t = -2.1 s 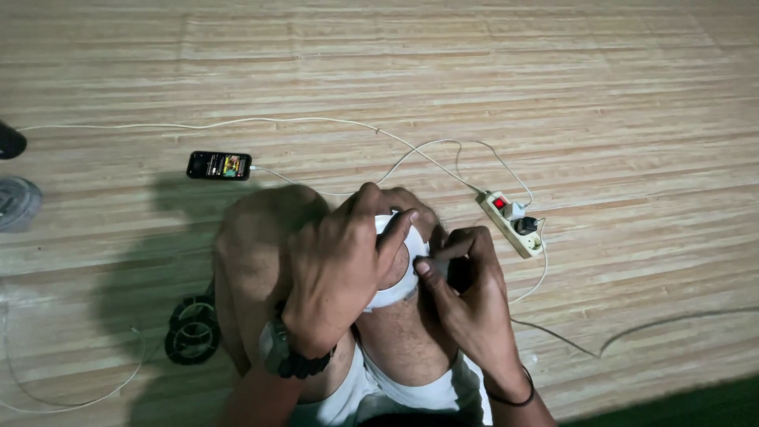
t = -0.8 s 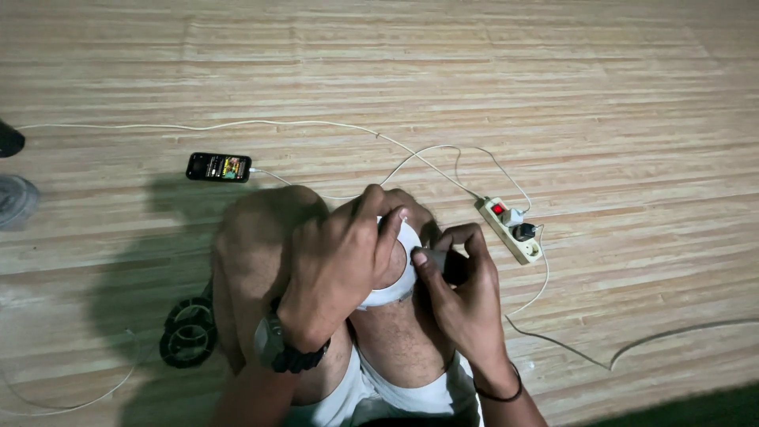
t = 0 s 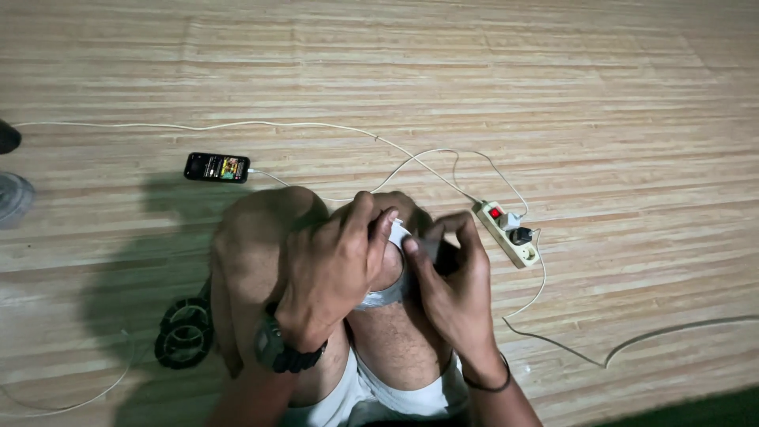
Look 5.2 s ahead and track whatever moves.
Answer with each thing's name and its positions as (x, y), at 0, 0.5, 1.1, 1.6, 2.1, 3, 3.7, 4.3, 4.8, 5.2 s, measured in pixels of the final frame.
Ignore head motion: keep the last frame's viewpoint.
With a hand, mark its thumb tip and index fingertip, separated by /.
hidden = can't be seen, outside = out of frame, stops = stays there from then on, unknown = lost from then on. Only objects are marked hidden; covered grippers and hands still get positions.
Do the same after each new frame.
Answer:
small dark piece of sandpaper: (427, 249) (433, 255) (429, 256) (426, 249) (421, 245) (423, 241) (424, 269) (415, 235) stops
left hand: (391, 213)/(372, 218) (389, 213)/(375, 213) (386, 212)/(376, 206) (387, 213)/(373, 202) (381, 206)/(368, 207) (380, 206)/(365, 210) (385, 210)/(369, 211) (387, 220)/(379, 220) (384, 219)/(376, 223) (381, 219)/(382, 204)
right hand: (410, 244)/(428, 240) (415, 246)/(433, 242) (411, 249)/(433, 248) (409, 246)/(432, 238) (408, 243)/(429, 241) (412, 237)/(432, 246) (407, 265)/(427, 275) (391, 231)/(419, 232) (392, 236)/(417, 231) (396, 242)/(407, 229)

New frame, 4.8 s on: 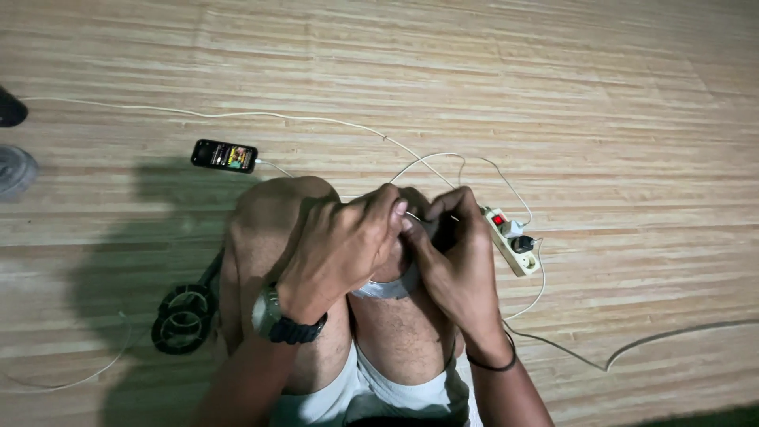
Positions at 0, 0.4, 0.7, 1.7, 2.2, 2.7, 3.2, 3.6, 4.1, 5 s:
small dark piece of sandpaper: (427, 228) (425, 229) (433, 248) (436, 231) (427, 224) (429, 227) (430, 227) (433, 230) (427, 227) (437, 251)
left hand: (397, 206)/(388, 211) (394, 206)/(395, 192) (388, 214)/(384, 200) (419, 287)/(385, 205) (418, 289)/(386, 206) stops
right hand: (402, 225)/(427, 220) (407, 230)/(418, 218) (416, 246)/(424, 256) (419, 232)/(437, 240) (409, 224)/(428, 234) (412, 225)/(436, 224) (412, 224)/(434, 214) (414, 227)/(437, 218) (409, 226)/(433, 216) (419, 247)/(444, 239)

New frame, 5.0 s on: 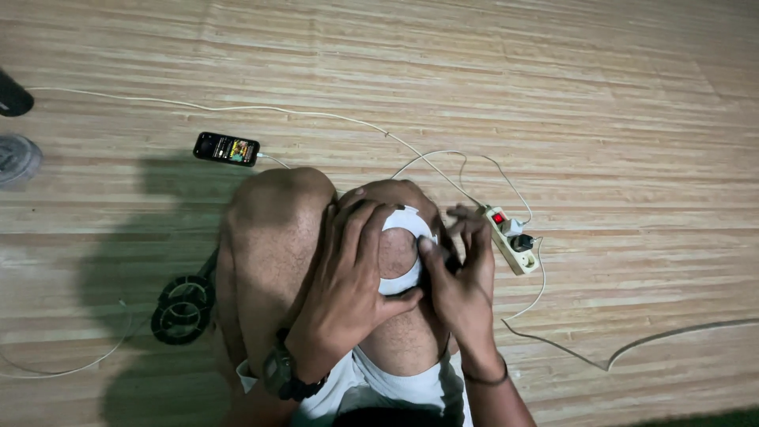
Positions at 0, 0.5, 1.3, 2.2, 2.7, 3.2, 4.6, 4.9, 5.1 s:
small dark piece of sandpaper: (440, 250) (438, 238) (440, 236) (470, 218) (457, 247) (449, 256) (449, 274) stops
left hand: (421, 292)/(387, 203) (423, 289)/(381, 200) (418, 280)/(379, 202) (416, 291)/(378, 202) (407, 298)/(396, 206) (430, 281)/(371, 204) (429, 283)/(388, 208) (431, 278)/(372, 223) (425, 269)/(363, 218)
right hand: (422, 246)/(447, 238) (424, 237)/(449, 225) (425, 230)/(450, 216) (467, 227)/(462, 220) (442, 257)/(436, 244) (427, 261)/(435, 265) (429, 265)/(440, 278) (433, 269)/(441, 290) (429, 262)/(428, 281)

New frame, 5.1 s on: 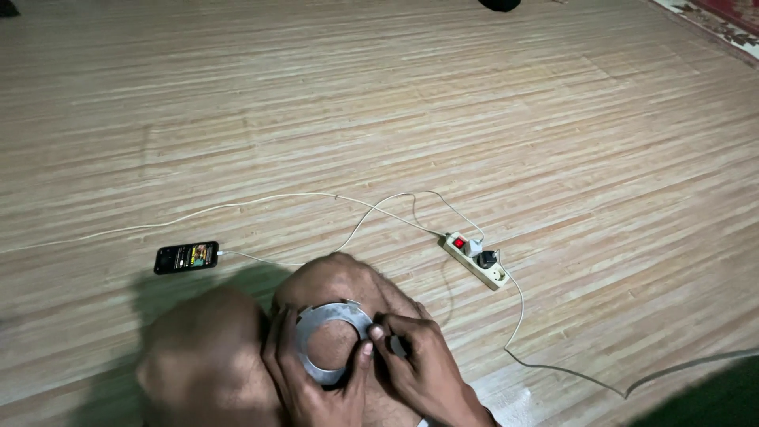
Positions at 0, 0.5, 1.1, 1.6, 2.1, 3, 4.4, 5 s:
silver metal ring with tabs: (334, 343) (337, 336) (335, 339) (337, 339) (320, 350) (324, 348) (328, 352) (332, 356)
small dark piece of sandpaper: (394, 340) (396, 333) (389, 335) (394, 338) (363, 313) (372, 302) (354, 307) (364, 312)
left hand: (371, 342)/(295, 314) (374, 350)/(303, 300) (375, 345)/(302, 303) (373, 351)/(306, 303) (357, 352)/(284, 327) (358, 356)/(297, 324) (360, 367)/(305, 328) (359, 368)/(307, 324)
right hand: (373, 334)/(379, 352) (378, 345)/(379, 330) (378, 340)/(373, 330) (381, 345)/(392, 344) (346, 319)/(364, 321) (357, 309)/(375, 316) (345, 322)/(337, 255) (356, 323)/(346, 260)

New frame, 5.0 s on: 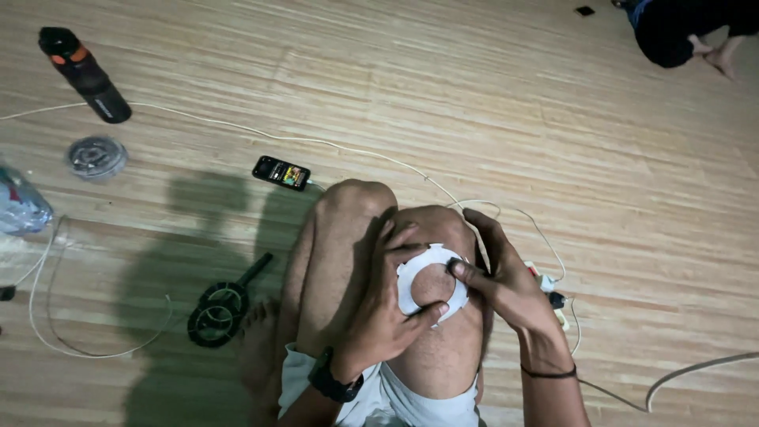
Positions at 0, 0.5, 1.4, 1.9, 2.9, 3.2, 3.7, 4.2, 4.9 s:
small dark piece of sandpaper: (463, 266) (460, 265) (470, 267) (470, 276) (467, 281) (471, 287) (473, 277) (467, 262) (471, 286)
right hand: (454, 270)/(462, 215) (455, 269)/(463, 214) (461, 268)/(471, 214) (464, 276)/(475, 228) (452, 275)/(481, 226) (453, 284)/(482, 234) (456, 273)/(489, 228) (457, 266)/(488, 223) (460, 283)/(487, 244)

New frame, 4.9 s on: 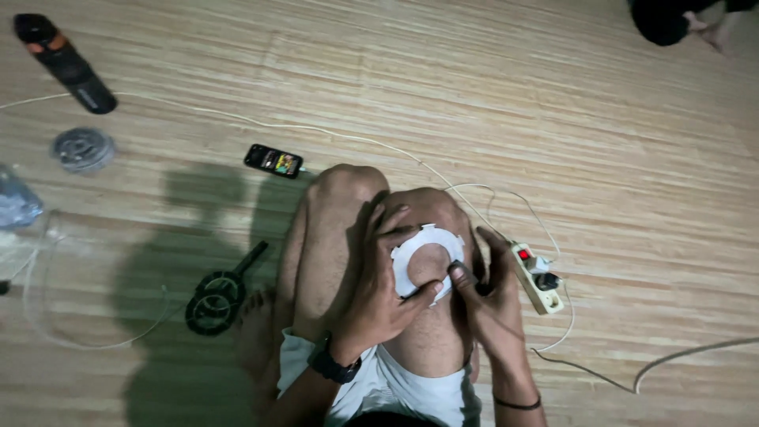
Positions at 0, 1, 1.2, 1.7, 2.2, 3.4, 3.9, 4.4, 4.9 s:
silver metal ring with tabs: (427, 262) (427, 263) (425, 265) (425, 265) (426, 267) (430, 274) (425, 283) (432, 247) (430, 254)
small dark piece of sandpaper: (463, 272) (460, 277) (458, 242) (458, 247) (456, 293) (476, 292) (468, 316) (478, 298) (483, 295)
left hand: (445, 282)/(419, 232) (444, 283)/(421, 235) (443, 283)/(420, 237) (442, 282)/(412, 232) (428, 271)/(410, 234) (416, 279)/(380, 239) (404, 288)/(394, 285) (413, 233)/(411, 206) (462, 290)/(393, 213)
right hand: (451, 268)/(478, 230) (448, 274)/(476, 233) (446, 242)/(479, 201) (450, 248)/(479, 209) (444, 296)/(473, 248) (462, 295)/(464, 299) (456, 317)/(459, 325) (476, 305)/(476, 295) (482, 298)/(481, 293)

